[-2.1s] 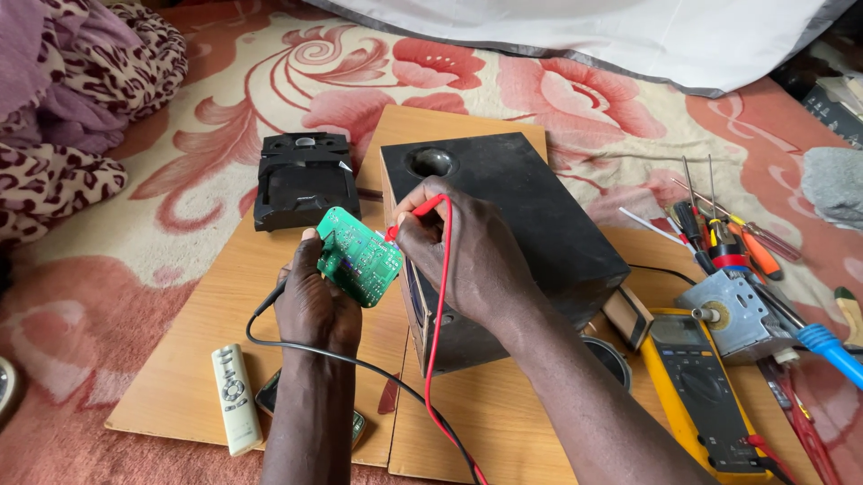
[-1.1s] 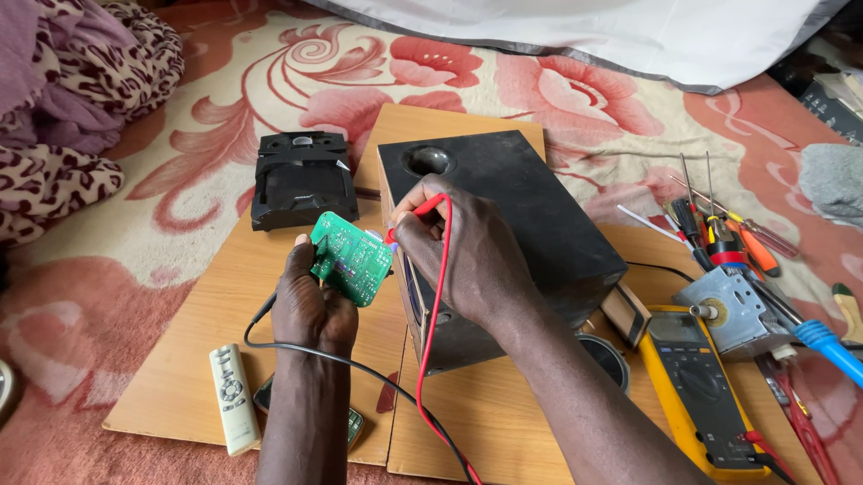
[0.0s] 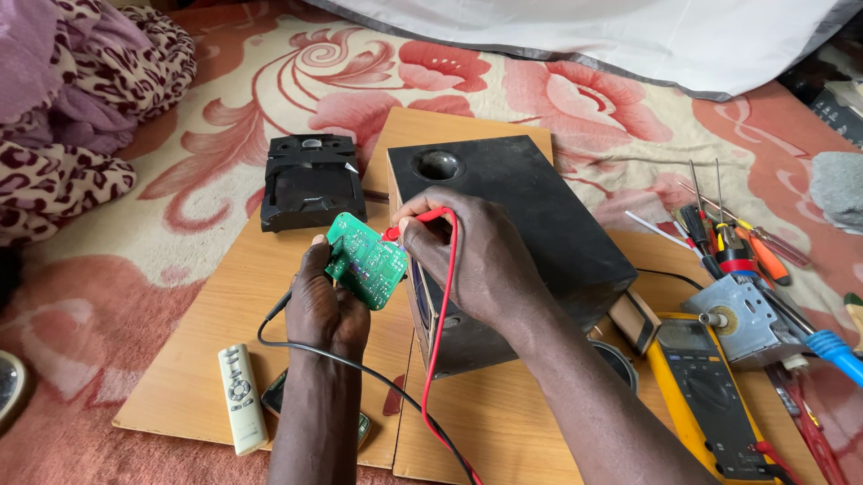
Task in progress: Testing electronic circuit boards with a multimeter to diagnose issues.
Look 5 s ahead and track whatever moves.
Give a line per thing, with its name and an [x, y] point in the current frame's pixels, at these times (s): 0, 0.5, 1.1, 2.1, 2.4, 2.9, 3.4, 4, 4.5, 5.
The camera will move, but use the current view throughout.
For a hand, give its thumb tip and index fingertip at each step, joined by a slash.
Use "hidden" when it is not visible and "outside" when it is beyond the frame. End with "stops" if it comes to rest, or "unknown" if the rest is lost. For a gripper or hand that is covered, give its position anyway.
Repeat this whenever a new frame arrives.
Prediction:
green circuit board: [367, 260] [366, 260] [363, 262] [366, 261] [367, 261] [368, 261] [366, 263] [361, 266] [362, 261] [349, 260]
red multimeter probe: [417, 220] [418, 219] [429, 220] [420, 218] [421, 218] [419, 220] [425, 222] [438, 220] [420, 213] [426, 184]
black multimeter probe: [286, 298] [285, 300] [283, 308] [287, 296] [290, 292] [289, 297] [286, 307] [280, 318] [278, 295] [263, 280]
left hand: [325, 237]/[320, 255] [326, 240]/[325, 248] [325, 240]/[329, 246] [326, 237]/[323, 253] [325, 235]/[320, 258] [329, 239]/[324, 259] [327, 241]/[332, 247] [326, 236]/[333, 246] [314, 238]/[307, 261] [301, 225]/[291, 252]
right hand: [408, 221]/[395, 221] [409, 220]/[396, 219] [410, 229]/[402, 236] [407, 221]/[392, 222] [407, 222]/[392, 221] [407, 223]/[392, 221] [409, 225]/[399, 230] [418, 220]/[411, 230] [402, 221]/[389, 212] [397, 183]/[378, 171]

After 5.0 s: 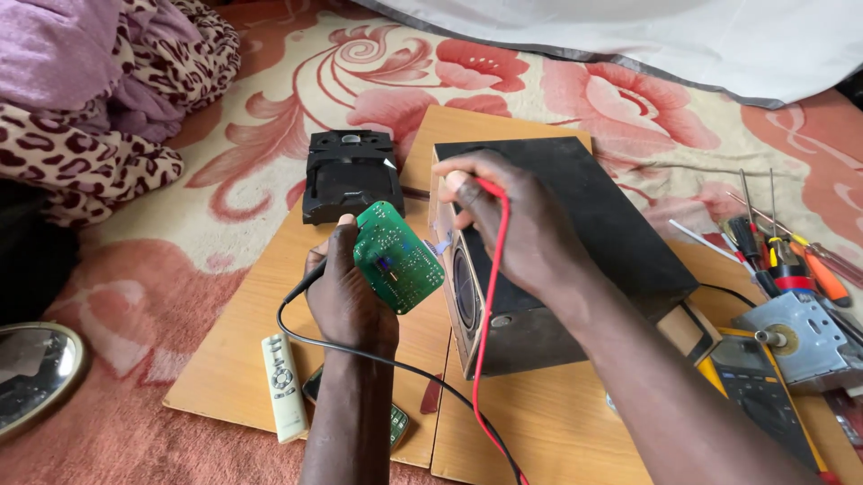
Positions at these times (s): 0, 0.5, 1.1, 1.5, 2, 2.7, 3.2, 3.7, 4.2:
green circuit board: [398, 257] [404, 246] [409, 214] [408, 217] [421, 200] [426, 207] [432, 203] [435, 191] [436, 187]
red multimeter probe: [485, 185] [449, 189] [471, 172] [467, 179] [486, 178] [494, 185] [497, 171] [495, 184] [498, 192]
black multimeter probe: [314, 273] [319, 262] [332, 283] [321, 282] [351, 288] [354, 302] [357, 281] [368, 268] [377, 266]
left hand: [353, 220]/[342, 247] [364, 203]/[356, 228] [362, 219]/[356, 241] [337, 225]/[335, 250] [378, 239]/[375, 252] [390, 258]/[385, 265] [382, 244]/[378, 247] [403, 225]/[390, 234] [416, 225]/[402, 233]
right hand: [457, 183]/[437, 169] [427, 201]/[414, 192] [434, 179]/[433, 162] [434, 184]/[433, 174] [465, 179]/[459, 176] [475, 185]/[473, 187] [484, 169]/[482, 157] [458, 187]/[449, 181] [463, 195]/[449, 191]

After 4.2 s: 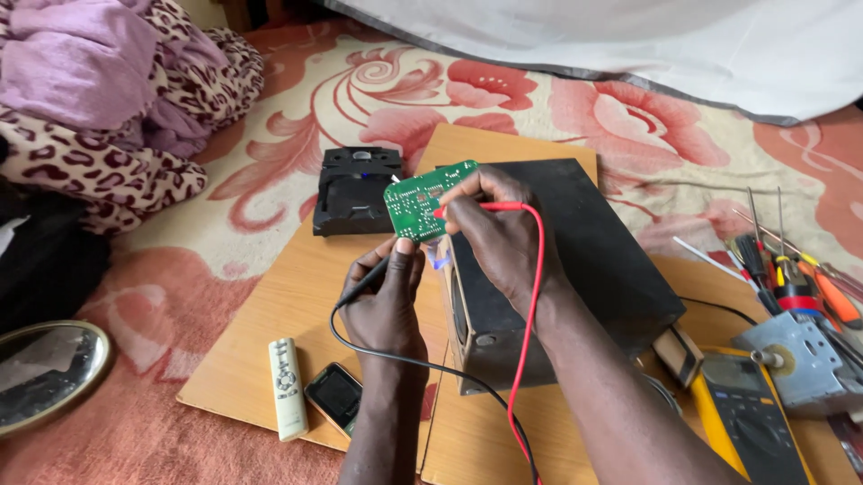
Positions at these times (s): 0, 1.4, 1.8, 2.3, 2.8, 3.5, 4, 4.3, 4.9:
right hand: [449, 210]/[436, 206] [441, 220]/[435, 225] [439, 219]/[434, 224] [438, 221]/[436, 227] [441, 219]/[438, 223] [439, 219]/[436, 226] [440, 221]/[437, 227] [440, 220]/[437, 226] [457, 205]/[453, 213]

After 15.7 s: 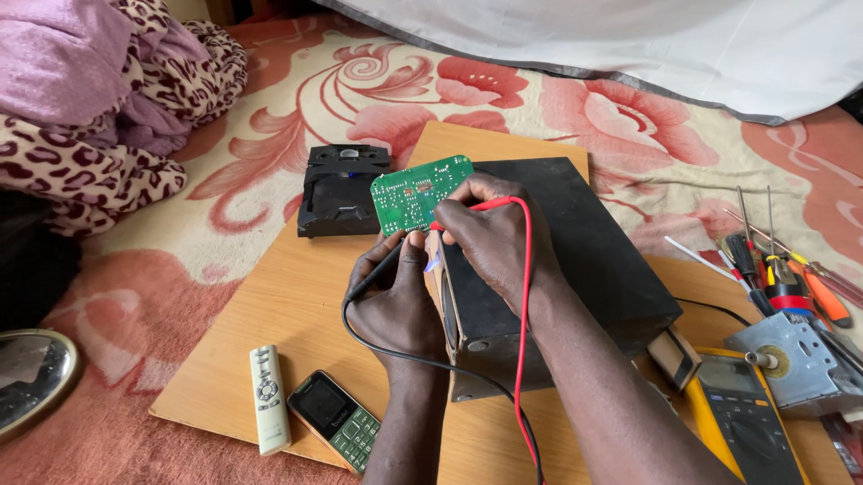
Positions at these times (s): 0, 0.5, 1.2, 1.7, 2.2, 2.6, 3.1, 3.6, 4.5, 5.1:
red multimeter probe: [477, 207] [482, 202] [482, 202] [495, 198] [500, 194] [497, 194] [508, 199] [508, 199] [501, 194] [499, 195]
right hand: [442, 213]/[441, 221] [441, 204]/[444, 213] [440, 205]/[443, 212] [456, 194]/[452, 201] [462, 185]/[455, 182] [460, 185]/[451, 183] [464, 194]/[457, 200] [465, 196]/[460, 203] [461, 184]/[450, 184] [459, 193]/[448, 194]

